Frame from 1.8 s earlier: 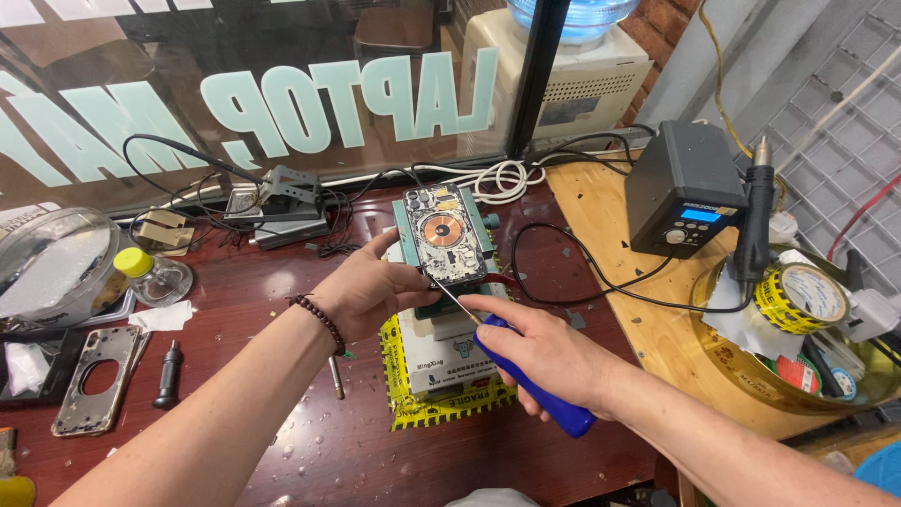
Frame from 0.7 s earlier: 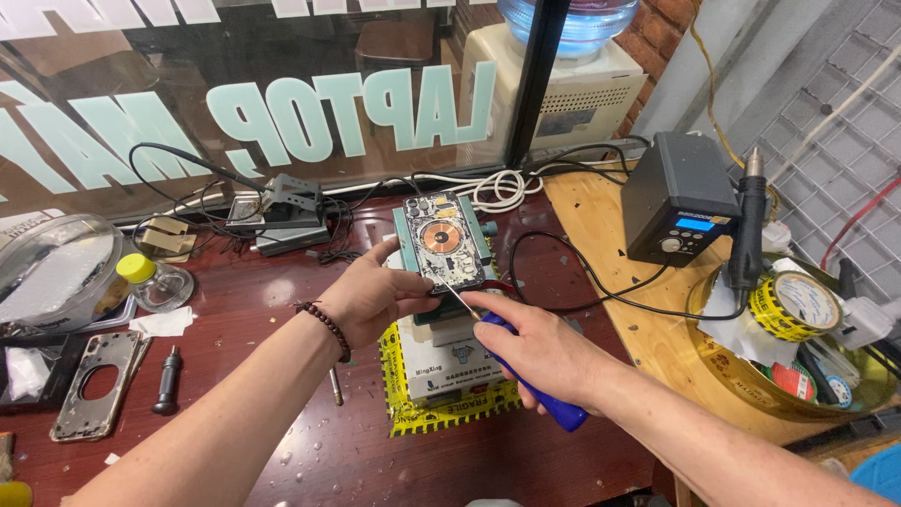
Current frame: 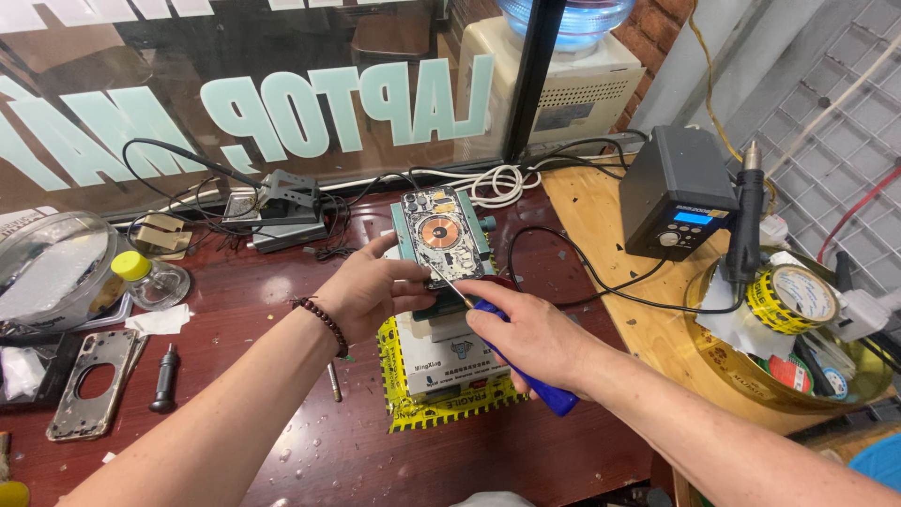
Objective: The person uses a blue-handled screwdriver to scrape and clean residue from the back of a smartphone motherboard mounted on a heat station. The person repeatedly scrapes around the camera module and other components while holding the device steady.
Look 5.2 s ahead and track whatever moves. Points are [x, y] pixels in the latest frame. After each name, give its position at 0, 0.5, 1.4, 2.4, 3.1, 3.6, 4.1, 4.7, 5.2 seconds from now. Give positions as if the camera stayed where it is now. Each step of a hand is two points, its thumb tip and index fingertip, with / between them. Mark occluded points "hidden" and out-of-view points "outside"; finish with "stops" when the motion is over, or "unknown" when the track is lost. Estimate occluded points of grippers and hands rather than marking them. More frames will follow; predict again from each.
blue-handled screwdriver: [500, 334] [488, 318] [476, 300] [470, 284] [474, 279] [464, 267] [463, 264] [488, 267] [486, 279]
left hand: [423, 273]/[413, 237] [419, 255]/[408, 235] [420, 245]/[409, 241] [418, 233]/[415, 235] [420, 232]/[414, 222] [427, 228]/[426, 215] [416, 220]/[426, 219] [412, 222]/[422, 221] [411, 223]/[418, 220]
right hand: [468, 318]/[455, 289] [456, 300]/[446, 270] [446, 283]/[434, 254] [442, 263]/[434, 241] [445, 262]/[439, 243] [435, 253]/[434, 234] [430, 247]/[433, 235] [454, 260]/[450, 238] [453, 263]/[447, 244]

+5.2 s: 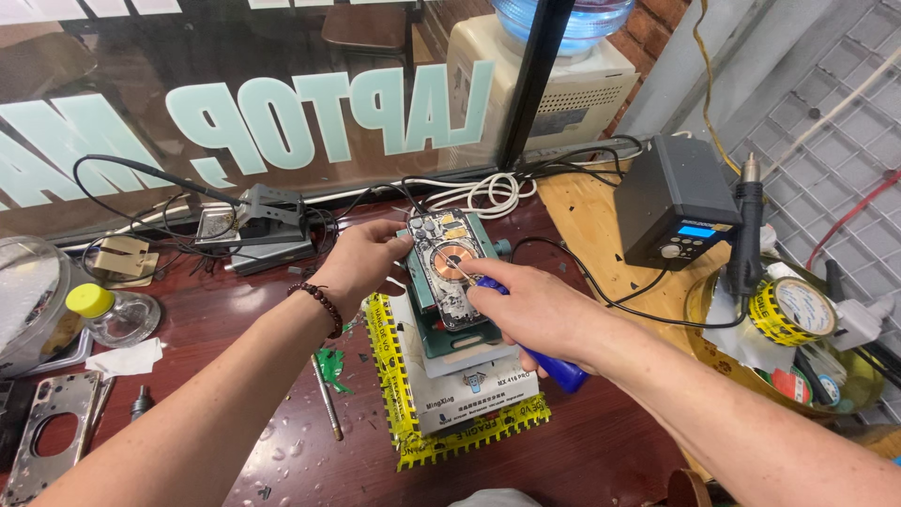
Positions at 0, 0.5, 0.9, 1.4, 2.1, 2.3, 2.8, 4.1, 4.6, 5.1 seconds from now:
left hand: [410, 241]/[414, 235] [417, 235]/[416, 229] [392, 220]/[385, 228] [422, 249]/[412, 230] [382, 223]/[386, 230] [397, 237]/[391, 230] [410, 254]/[403, 230] [404, 240]/[402, 235] stops

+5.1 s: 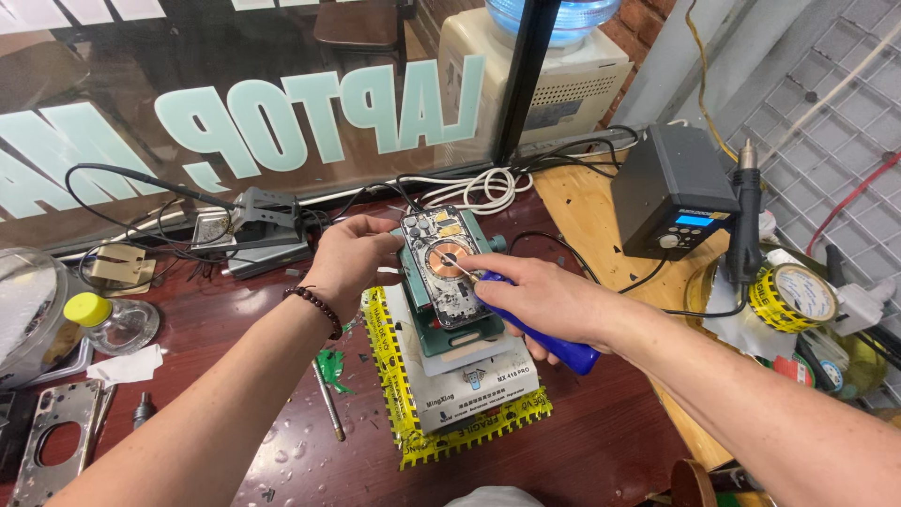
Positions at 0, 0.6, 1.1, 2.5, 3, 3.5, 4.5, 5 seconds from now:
blue-handled screwdriver: [507, 299] [503, 298] [501, 297] [553, 351] [548, 354] [564, 332] [559, 295] [556, 286]
left hand: [399, 238]/[397, 233] [400, 240]/[395, 233] [408, 246]/[398, 234] [413, 243]/[385, 218] [456, 312]/[431, 273] [450, 303]/[419, 278] [447, 308]/[414, 278] [446, 310]/[412, 279]
right hand: [473, 288]/[455, 263] [471, 294]/[453, 270] [471, 291]/[455, 267] [520, 346]/[490, 313] [521, 352]/[490, 318] [541, 332]/[503, 300] [544, 312]/[496, 283] [542, 303]/[494, 277]

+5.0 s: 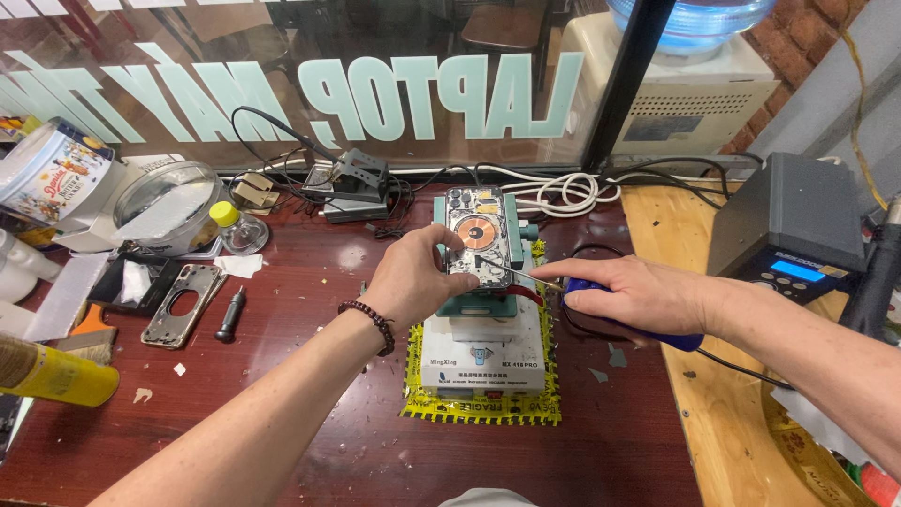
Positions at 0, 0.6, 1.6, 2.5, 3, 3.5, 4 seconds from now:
blue-handled screwdriver: [587, 293] [576, 312] [577, 296] [557, 294] stops
left hand: [475, 287]/[455, 252] [438, 260]/[438, 249] [484, 298]/[492, 297] [477, 294]/[479, 293] [464, 300]/[466, 304] [459, 295]/[464, 298] [457, 294]/[462, 296]
right hand: [564, 304]/[530, 270] [561, 326]/[523, 289] [571, 316]/[520, 272] [555, 314]/[503, 269] [543, 313]/[494, 262] [545, 312]/[496, 268] [545, 317]/[497, 273]

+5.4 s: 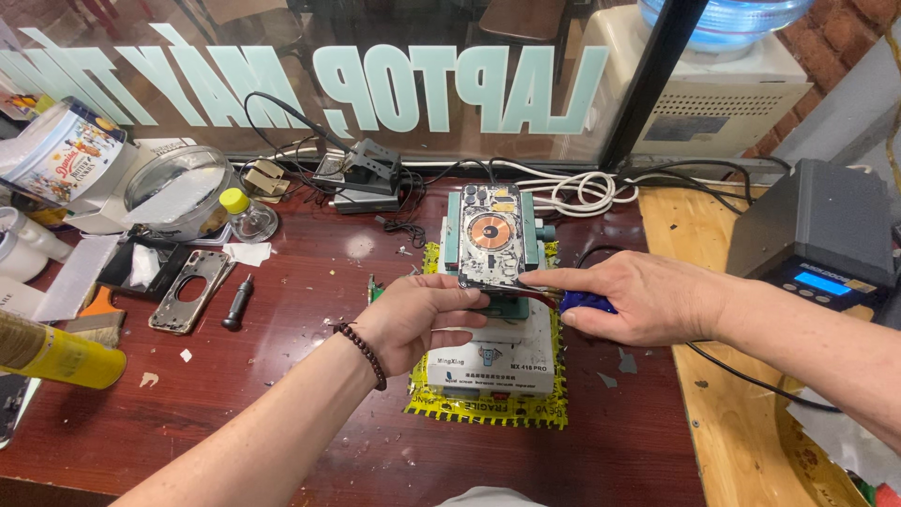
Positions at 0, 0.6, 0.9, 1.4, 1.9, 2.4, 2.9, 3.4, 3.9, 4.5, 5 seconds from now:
blue-handled screwdriver: [573, 301] [568, 295] [566, 288] [567, 295] [565, 303] [568, 296] [590, 309] [613, 334] [621, 339] stops
left hand: [471, 294]/[474, 296] [468, 290]/[474, 295] [464, 275]/[466, 293] [439, 265]/[449, 283] [450, 279]/[455, 282] [450, 271]/[457, 284] [487, 271]/[452, 229] [522, 306]/[487, 197] stops
right hand: [565, 322]/[516, 271] [555, 317]/[504, 267] [549, 307]/[506, 259] [551, 313]/[508, 262] [553, 322]/[504, 271] [549, 314]/[507, 257] [567, 326]/[537, 267] [579, 343]/[564, 278] [591, 352]/[569, 284] [597, 357]/[573, 291] [597, 358]/[571, 291]

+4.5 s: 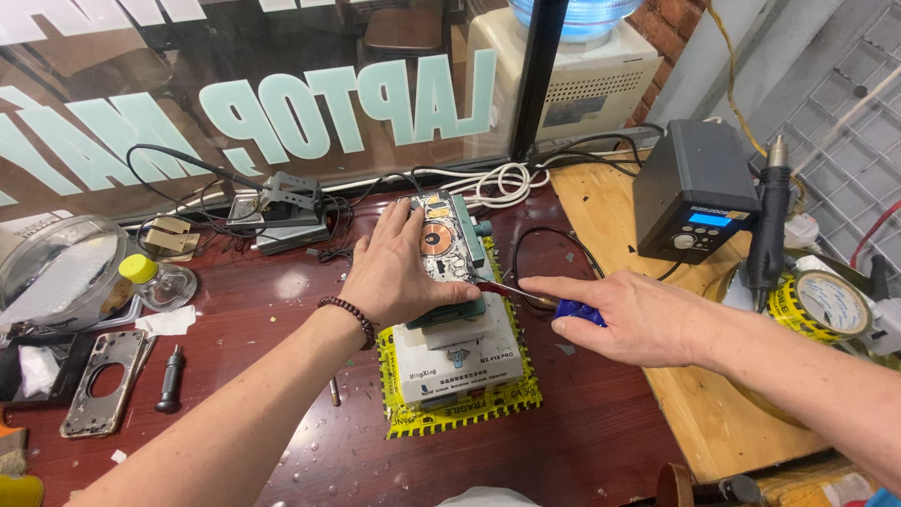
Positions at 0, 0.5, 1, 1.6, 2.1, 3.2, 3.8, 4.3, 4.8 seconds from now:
blue-handled screwdriver: [574, 310] [575, 310] [578, 308] [575, 309] [569, 306] [563, 294] [549, 296] stops
right hand: [555, 330]/[519, 276] [555, 331]/[517, 276] [560, 330]/[522, 277] [558, 331]/[516, 280] [555, 331]/[511, 282] [553, 317]/[502, 273] [545, 317]/[487, 278] [545, 314]/[487, 275] [546, 314]/[493, 271]

